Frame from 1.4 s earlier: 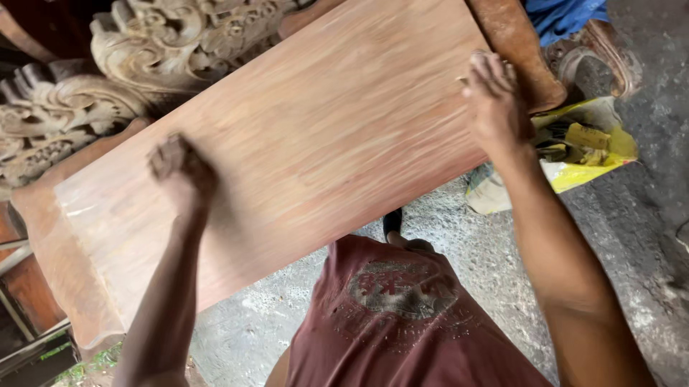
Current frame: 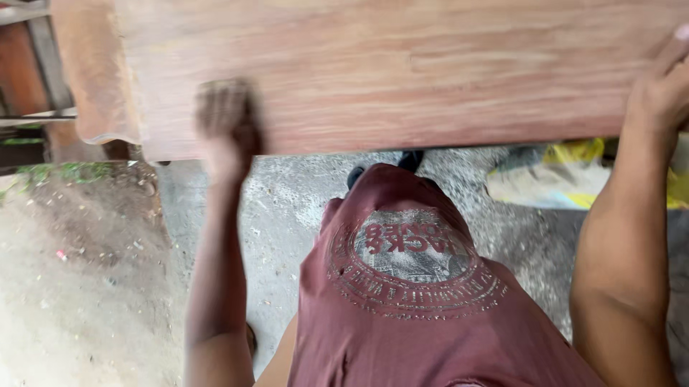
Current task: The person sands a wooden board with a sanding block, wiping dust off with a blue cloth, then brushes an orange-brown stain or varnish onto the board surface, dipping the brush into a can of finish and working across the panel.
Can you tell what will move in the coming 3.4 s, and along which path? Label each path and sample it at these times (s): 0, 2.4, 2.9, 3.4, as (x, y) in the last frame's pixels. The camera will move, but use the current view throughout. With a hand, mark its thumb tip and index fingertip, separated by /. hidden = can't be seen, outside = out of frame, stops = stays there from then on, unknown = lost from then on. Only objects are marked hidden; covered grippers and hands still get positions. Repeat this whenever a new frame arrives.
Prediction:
wooden board: (377, 59) (388, 15) stops
left hand: (240, 116)/(246, 87) (335, 168)/(315, 147) (121, 314)/(86, 313) (197, 230)/(194, 215)
right hand: (683, 30)/(679, 26) outside (162, 312)/(147, 324) outside

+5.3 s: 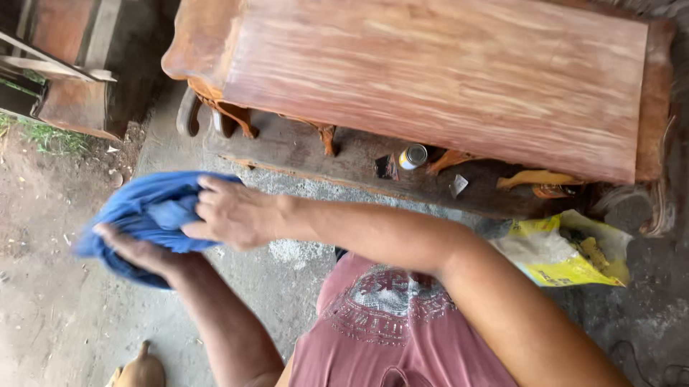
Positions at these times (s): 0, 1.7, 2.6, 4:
blue cloth: (156, 224) (648, 135) stops
paintbrush with yellow handle: hidden hidden (590, 197) outside
left hand: (103, 222)/(132, 184) (531, 133)/(513, 105) (531, 134)/(511, 104) (598, 175)/(602, 151)
right hand: (220, 222)/(212, 228) (595, 181)/(602, 168) (591, 187)/(595, 190) outside

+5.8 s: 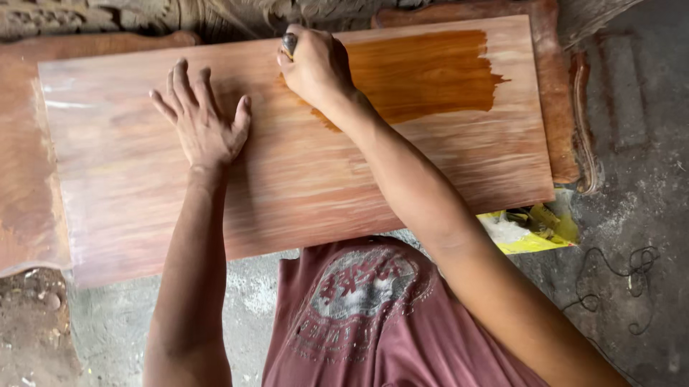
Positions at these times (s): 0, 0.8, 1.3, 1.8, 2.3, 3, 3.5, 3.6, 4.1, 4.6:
paintbrush with yellow handle: (289, 45) (562, 8) (363, 100) (336, 154) (309, 180) (465, 178) (427, 208) (333, 230) (393, 219) (541, 204)
left hand: (247, 96)/(204, 68) (250, 97)/(205, 69) (249, 99)/(206, 72) (252, 100)/(210, 73) (255, 99)/(212, 67) (252, 96)/(213, 63) (249, 101)/(211, 67) (249, 97)/(213, 67) (245, 100)/(210, 63) (262, 84)/(226, 54)
right hand: (306, 53)/(313, 44) outside (366, 105)/(375, 104) (351, 157)/(354, 162) (354, 171)/(359, 174) (458, 175)/(461, 182) (413, 210)/(420, 221) (346, 238)/(349, 246) (394, 225)/(402, 231) (543, 204)/(551, 209)

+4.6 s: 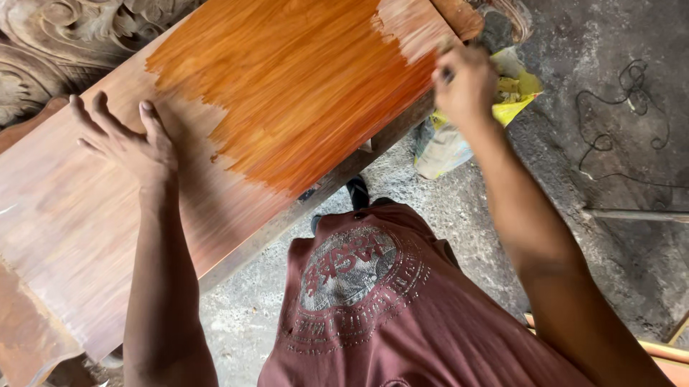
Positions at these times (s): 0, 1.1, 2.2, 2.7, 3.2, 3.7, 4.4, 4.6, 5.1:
wooden board: (221, 145) (221, 145) (221, 145) (221, 145) (221, 145) (221, 145) (226, 139) (237, 146) (237, 146)
paintbrush with yellow handle: (446, 60) (376, 69) outside outside outside outside (439, 24) (489, 3) outside
small carved wooden table: (461, 18) (461, 18) (461, 18) (461, 18) (461, 18) (461, 18) (461, 18) (461, 18) outside
left hand: (143, 96)/(100, 90) (168, 96)/(120, 81) (172, 94)/(120, 79) (172, 95)/(120, 81) (170, 97)/(120, 85) (166, 92)/(116, 81) (24, 222)/outside (94, 170)/(47, 177) (295, 167)/(304, 167)
right hand: (449, 59)/(455, 58) (398, 48)/(396, 56) outside outside outside outside (440, 38)/(447, 22) (477, 21)/outside outside

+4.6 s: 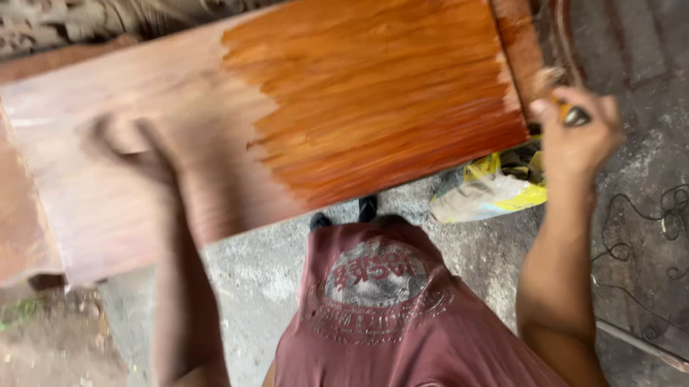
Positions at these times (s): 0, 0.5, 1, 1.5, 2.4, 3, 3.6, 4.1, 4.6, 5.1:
wooden board: (269, 124) (269, 124) (269, 124) (269, 124) (269, 124) (269, 124) (269, 124) (204, 122) (217, 128) (208, 132)
paintbrush with yellow handle: (560, 100) (600, 51) (569, 75) (512, 94) (476, 162) (436, 146) (526, 116) (397, 124) (500, 60) (474, 68)
small carved wooden table: (522, 54) (528, 79) (528, 83) (481, 103) (457, 103) (311, 184) (311, 184) (311, 184) hidden hidden
left hand: (143, 123)/(100, 116) (321, 172)/(328, 175) (344, 130)/(353, 130) (302, 142)/(311, 139) (347, 182)/(334, 166) (373, 173)/(356, 142) (174, 267)/(150, 277) outside (11, 198)/(13, 211) (77, 164)/(37, 148)
right hand: (543, 111)/(558, 95) (591, 38)/(603, 24) (576, 51)/(579, 33) (513, 75)/(519, 57) (466, 193)/(484, 165) (415, 160)/(436, 135) (510, 140)/(524, 119) (391, 153)/(393, 130) (491, 56)/(500, 52) (455, 60)/(455, 61)

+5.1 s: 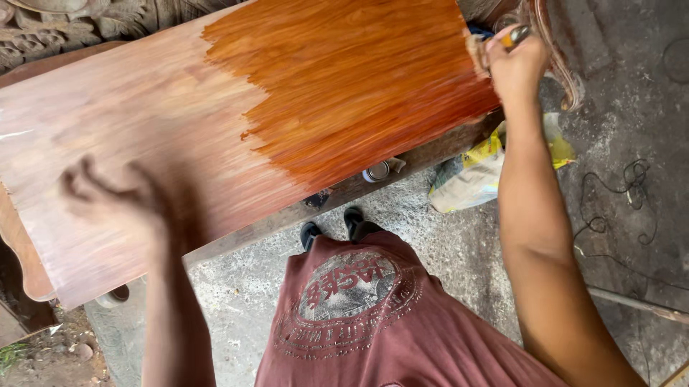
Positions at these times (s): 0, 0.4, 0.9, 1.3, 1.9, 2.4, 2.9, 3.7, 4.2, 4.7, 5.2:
paintbrush with yellow handle: (497, 45) (482, 32) (488, 71) (462, 49) outside outside (509, 83) (494, 148) (562, 127) (518, 94) (500, 102)
left hand: (116, 166)/(77, 151) (214, 101)/(169, 85) (210, 105)/(168, 93) (210, 106)/(170, 93) (214, 109)/(174, 97) (214, 113)/(175, 101) (205, 120)/(197, 121) (477, 301)/(490, 247) (458, 216)/(451, 194) (486, 129)/(466, 101) (492, 118)/(472, 83)
right hand: (478, 40)/(479, 40) (471, 30)/(474, 26) (493, 73)/(492, 70) (477, 43)/(473, 45) outside outside (501, 90)/(498, 81) (484, 157)/(485, 148) (548, 127)/(556, 122) (509, 87)/(513, 87) (492, 99)/(498, 94)

